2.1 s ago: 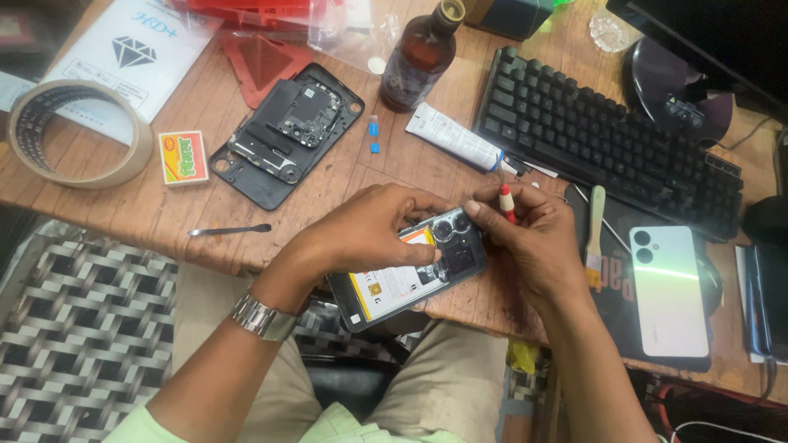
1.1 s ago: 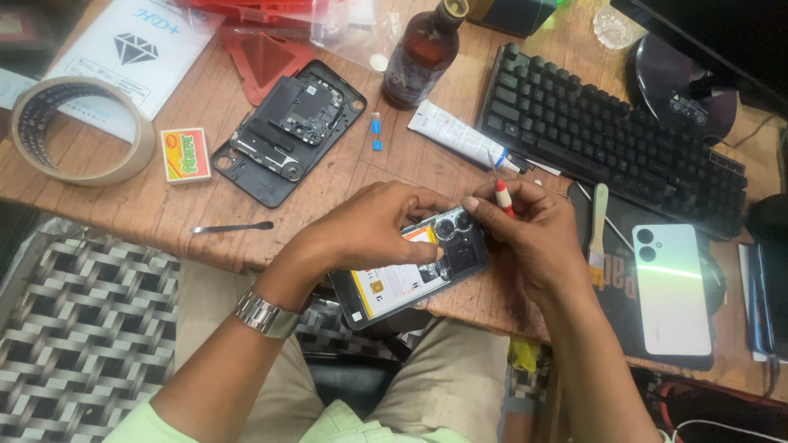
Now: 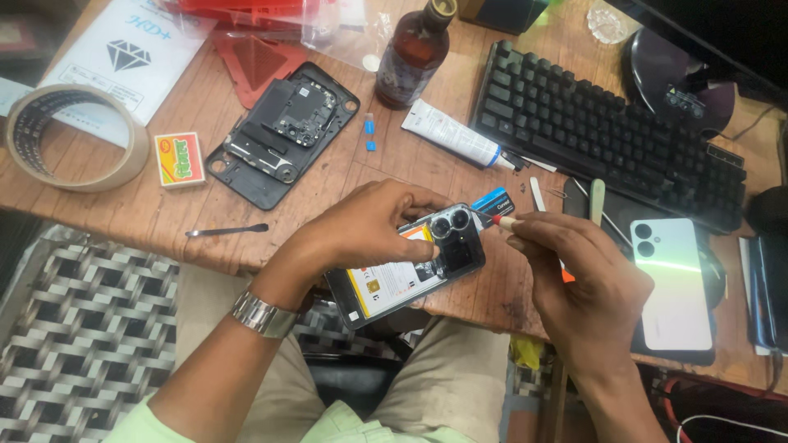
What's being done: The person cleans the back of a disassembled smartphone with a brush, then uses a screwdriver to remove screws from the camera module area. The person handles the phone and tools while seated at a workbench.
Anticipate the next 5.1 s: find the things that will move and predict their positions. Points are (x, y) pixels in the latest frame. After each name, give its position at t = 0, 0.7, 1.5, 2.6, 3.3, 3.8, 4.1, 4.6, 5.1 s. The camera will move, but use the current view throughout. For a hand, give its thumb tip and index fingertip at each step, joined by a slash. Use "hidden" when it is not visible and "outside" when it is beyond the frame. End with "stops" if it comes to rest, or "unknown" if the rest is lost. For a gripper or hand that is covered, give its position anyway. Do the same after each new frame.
red and cream screwdriver: (508, 223) (505, 218) (509, 211) (512, 207) (522, 203) (505, 200) (689, 135) (559, 186) (529, 170)
right hand: (518, 234)/(519, 222) (507, 234)/(506, 213) (485, 215)/(509, 197) (486, 216)/(509, 170) (498, 211)/(519, 180) (505, 199)/(541, 213) (668, 159)/(675, 132) (536, 190)/(541, 178) (513, 173)/(518, 163)

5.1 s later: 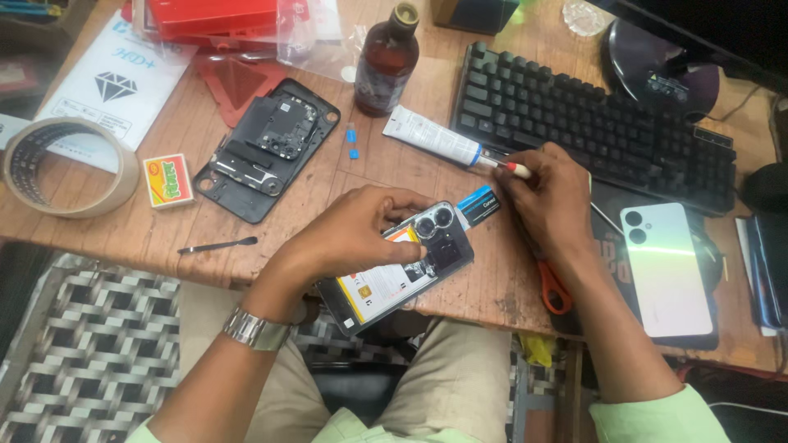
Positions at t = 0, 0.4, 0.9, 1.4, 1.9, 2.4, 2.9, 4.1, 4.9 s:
red and cream screwdriver: (517, 170) (531, 170) (490, 219) (496, 222) (514, 225) (501, 242) (499, 238) (495, 231) (504, 229)
right hand: (502, 174)/(507, 164) (512, 171)/(511, 172) (464, 225)/(461, 221) (461, 230)/(469, 215) (532, 243)/(535, 229) (523, 254)/(519, 244) (523, 253)/(513, 246) (481, 246)/(495, 232) (491, 234)/(516, 231)

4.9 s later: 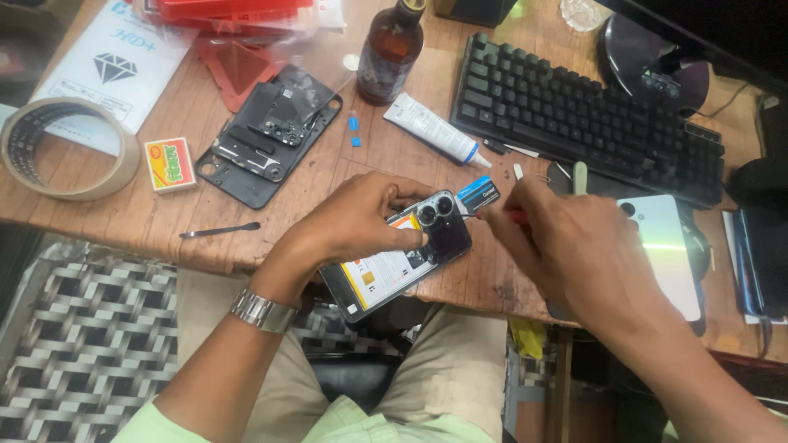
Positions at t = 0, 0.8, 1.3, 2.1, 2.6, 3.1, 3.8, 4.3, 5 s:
opened smartphone with exposed battery: (396, 255) (398, 255) (399, 254) (398, 255) (396, 252) (396, 253) (397, 254) (396, 250) (418, 207)
red and cream screwdriver: (505, 215) (504, 216) (502, 211) (503, 212) (488, 212) (495, 214) (500, 216) (593, 177) (492, 198)
left hand: (418, 245)/(442, 203) (421, 244)/(443, 197) (422, 244)/(445, 199) (420, 243)/(443, 195) (421, 244)/(443, 197) (419, 245)/(438, 195) (419, 245)/(441, 196) (419, 238)/(437, 189) (427, 195)/(406, 129)
right hand: (492, 220)/(517, 218) (495, 225)/(520, 221) (481, 213)/(503, 201) (482, 216)/(506, 194) (491, 220)/(524, 228) (480, 220)/(502, 200) (475, 208)/(509, 213) (578, 182)/(572, 173) (443, 196)/(442, 190)

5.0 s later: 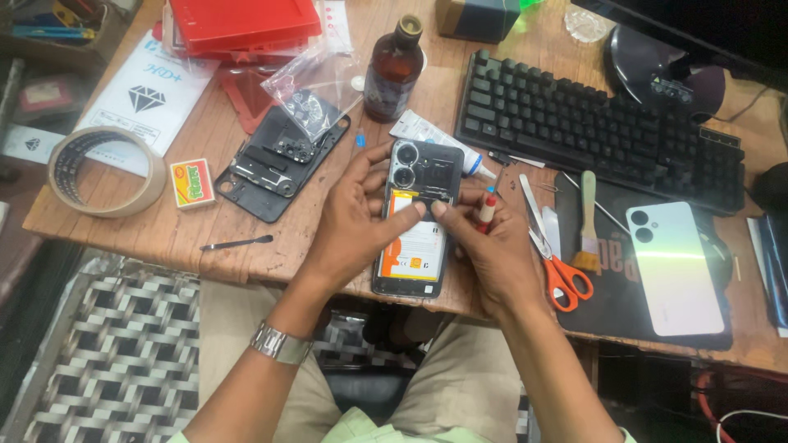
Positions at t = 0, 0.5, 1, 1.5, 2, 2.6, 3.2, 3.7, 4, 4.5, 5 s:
red and cream screwdriver: (488, 209) (481, 218) (485, 210) (483, 217) (552, 222) (533, 176) (521, 176) (464, 190) (453, 197) (466, 179) (480, 178)
left hand: (422, 207)/(402, 146) (423, 206)/(394, 149) (425, 201)/(393, 156) (419, 197)/(387, 156) (413, 192)/(381, 149) (415, 192)/(381, 150) (412, 195)/(388, 146) stops
right hand: (440, 208)/(440, 202) (441, 217)/(439, 202) (439, 209)/(438, 205) (433, 219)/(435, 211) (504, 212)/(505, 194) (512, 177)/(518, 169) (489, 181)/(487, 182) (436, 194)/(437, 192) (432, 198)/(434, 187) (434, 195)/(446, 181) (441, 195)/(447, 184)

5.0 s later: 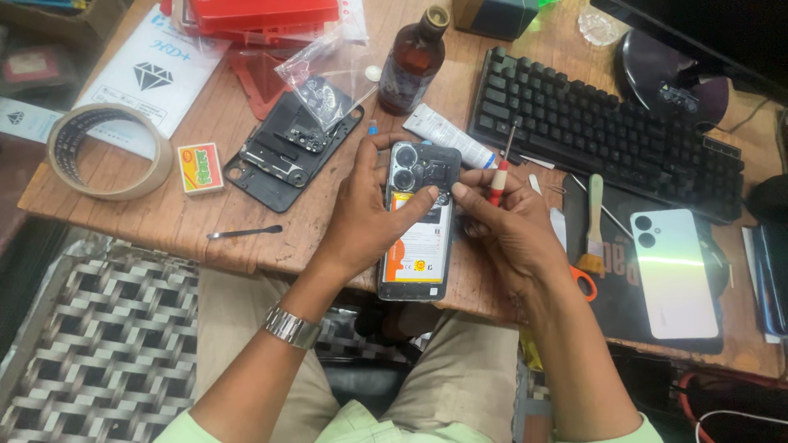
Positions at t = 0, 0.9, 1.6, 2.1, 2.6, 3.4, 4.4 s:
red and cream screwdriver: (500, 177) (501, 191) (494, 210) (491, 208) (489, 202) (494, 186) (493, 188)
right hand: (459, 193)/(464, 181) (498, 206)/(498, 180) (510, 223)/(502, 207) (503, 220)/(499, 205) (500, 220)/(488, 199) (469, 190)/(500, 177) (479, 193)/(504, 182)

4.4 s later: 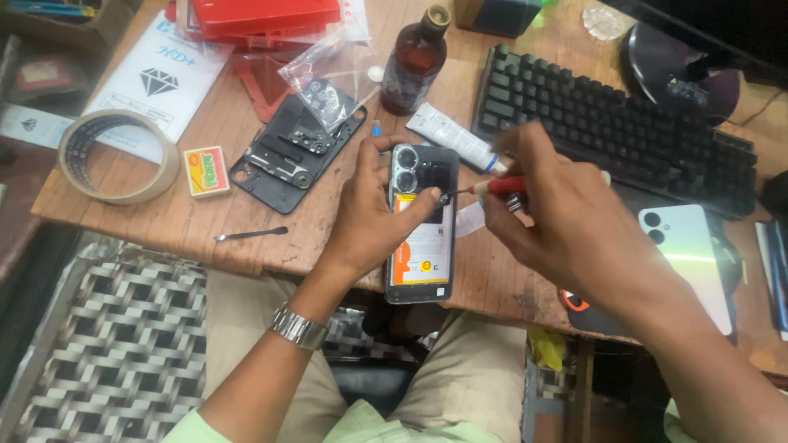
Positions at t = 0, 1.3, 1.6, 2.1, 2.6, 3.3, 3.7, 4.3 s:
opened smartphone with exposed battery: (422, 224) (418, 223) (416, 221) (412, 204) (424, 208) (423, 232) stops
red and cream screwdriver: (495, 187) (500, 190) (496, 187) (601, 186) (541, 241) (569, 168) (555, 168) (564, 159)
left hand: (432, 194)/(402, 144) (432, 194)/(402, 143) (433, 192)/(405, 142) (411, 171)/(375, 129) (398, 196)/(357, 166) (414, 228)/(396, 203) (418, 230)/(407, 197) (412, 225)/(404, 199)
right hand: (480, 192)/(506, 182) (484, 187)/(515, 179) (482, 191)/(510, 181) (576, 184)/(591, 174) (489, 237)/(491, 244) (535, 175)/(545, 176) (532, 172)/(538, 165) (541, 163)/(546, 166)

